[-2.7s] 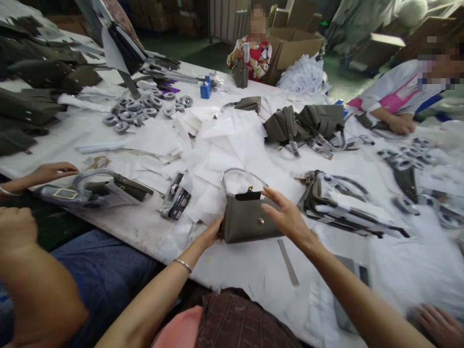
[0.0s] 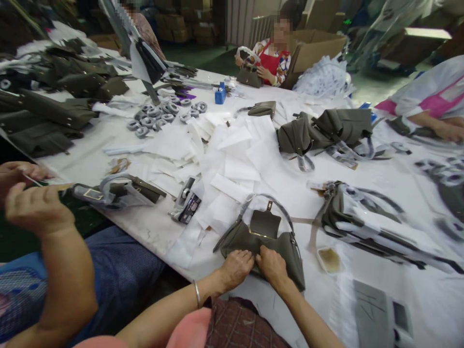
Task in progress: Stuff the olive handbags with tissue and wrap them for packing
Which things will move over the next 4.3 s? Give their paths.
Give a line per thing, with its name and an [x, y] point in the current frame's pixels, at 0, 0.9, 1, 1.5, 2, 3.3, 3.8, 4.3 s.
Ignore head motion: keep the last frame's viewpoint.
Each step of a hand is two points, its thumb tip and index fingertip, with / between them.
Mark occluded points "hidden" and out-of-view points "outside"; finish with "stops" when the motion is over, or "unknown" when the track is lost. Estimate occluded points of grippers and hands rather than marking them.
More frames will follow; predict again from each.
white tissue sheet: [218, 213] [218, 213] [218, 213] [216, 206] [218, 213] [275, 261] [271, 258] [268, 247]
left hand: [249, 265]/[253, 261] [235, 221]/[241, 209] [232, 226]/[239, 210] [228, 215]/[234, 212] [228, 204]/[228, 206] [267, 308]/[274, 264] [260, 304]/[270, 273] [251, 262]/[257, 259]
right hand: [261, 256]/[261, 257] [272, 274]/[253, 249] stops

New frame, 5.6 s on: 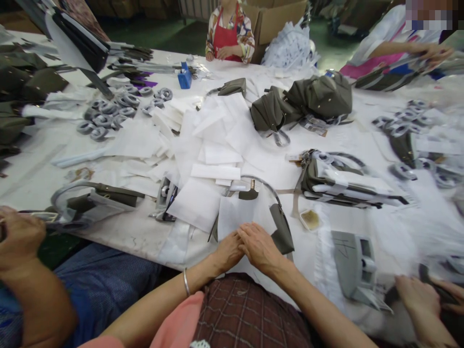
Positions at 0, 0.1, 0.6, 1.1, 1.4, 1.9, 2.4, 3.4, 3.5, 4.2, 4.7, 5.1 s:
right hand: [242, 244]/[237, 232] [249, 242]/[246, 233] [259, 256]/[254, 232] [259, 248]/[253, 235] [259, 247]/[254, 239] [259, 249]/[254, 241] [257, 246]/[253, 236] [256, 248]/[255, 239] [256, 247]/[255, 239] [256, 254]/[253, 244] [254, 256]/[251, 244] [256, 260]/[253, 246]

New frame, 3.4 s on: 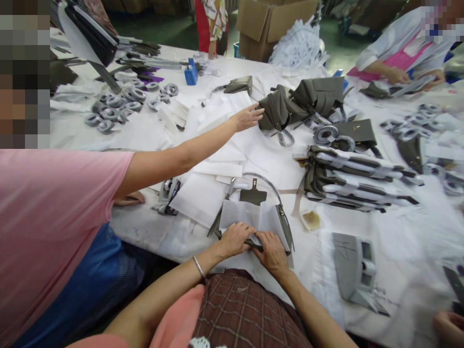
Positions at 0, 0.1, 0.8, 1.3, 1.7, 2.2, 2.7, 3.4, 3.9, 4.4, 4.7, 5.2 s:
olive handbag with gold clasp: [252, 228] [252, 228] [252, 229] [252, 229] [252, 229] [252, 231] [251, 231] [251, 226] [251, 225] [252, 225] [253, 227] [254, 218]
white tissue sheet: [251, 217] [250, 217] [251, 219] [251, 219] [251, 222] [251, 222] [250, 223] [250, 218] [250, 215] [251, 215] [252, 216] [252, 204]
left hand: [249, 246]/[254, 233] [248, 244]/[252, 234] [245, 249]/[250, 242] [245, 250]/[249, 243] [244, 252]/[247, 249] [247, 249]/[255, 238] [234, 244]/[239, 242] [229, 241]/[236, 233] [231, 225]/[230, 228] [231, 223]/[230, 227] [232, 224]/[230, 227] [236, 210]/[237, 210]
right hand: [254, 244]/[254, 236] [254, 244]/[254, 236] [254, 251]/[252, 241] [252, 252]/[250, 240] [254, 256]/[252, 242] [257, 254]/[251, 238] [259, 255]/[250, 238] [263, 249]/[262, 246] [266, 242]/[265, 242] [265, 237]/[267, 237] [271, 230]/[273, 238] [274, 209]/[276, 219]

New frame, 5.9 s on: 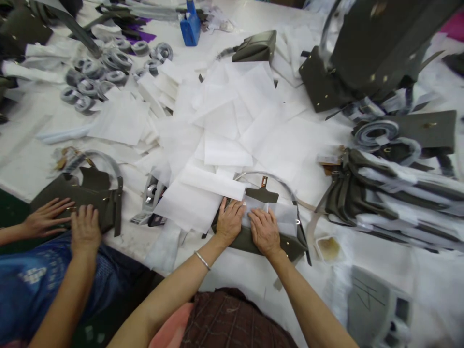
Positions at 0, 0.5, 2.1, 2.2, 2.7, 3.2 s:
olive handbag with gold clasp: [257, 229] [256, 233] [220, 251] [223, 241] [226, 232] [228, 223]
white tissue sheet: [261, 215] [260, 219] [226, 242] [226, 236] hidden hidden
white tissue sheet: hidden hidden [247, 115] [247, 115] [233, 113] [246, 151]
left hand: [242, 213]/[246, 207] [247, 220]/[250, 211] [90, 210]/[107, 207] [9, 227]/[57, 213] unknown
right hand: [251, 224]/[246, 216] [252, 219]/[246, 216] [258, 227]/[254, 224] [247, 199]/[243, 196] [215, 115]/[202, 101] [236, 143]/[232, 137]

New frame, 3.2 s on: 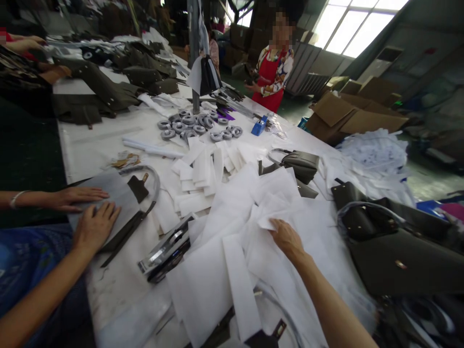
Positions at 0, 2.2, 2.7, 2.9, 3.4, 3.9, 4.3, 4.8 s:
olive handbag with gold clasp: [243, 343] outside outside outside outside outside outside outside
white tissue sheet: [279, 242] outside outside outside outside outside outside outside
folded white foam strip: [241, 286] [241, 286] [241, 286] [241, 286] [240, 288] [253, 275] [238, 273] [238, 273]
left hand: [110, 222]/[127, 208] outside outside outside outside [237, 277]/[247, 269] outside outside

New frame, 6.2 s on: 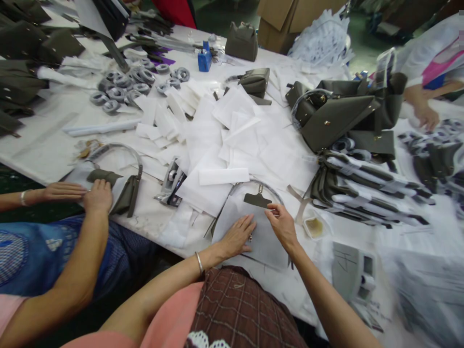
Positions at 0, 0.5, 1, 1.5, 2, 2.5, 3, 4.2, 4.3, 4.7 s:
olive handbag with gold clasp: [253, 232] [252, 233] [251, 232] [249, 238] [250, 241] [249, 240] [245, 245] stops
white tissue sheet: [252, 234] [251, 234] [250, 234] [248, 239] [249, 244] [250, 249] [246, 248] stops
left hand: [248, 251]/[257, 223] [250, 253]/[254, 217] [252, 229]/[252, 213] [250, 237]/[247, 218] [251, 237]/[243, 230] [251, 237]/[244, 229] [245, 242]/[241, 231] [237, 264]/[241, 263] stops
right hand: [267, 210]/[266, 207] [255, 223]/[254, 218] [254, 224]/[254, 215] [251, 231]/[254, 221] [250, 229]/[257, 234] [260, 202]/[259, 203] [249, 249]/[245, 242] [245, 255]/[243, 251] [245, 255]/[243, 251] [243, 251]/[243, 254]

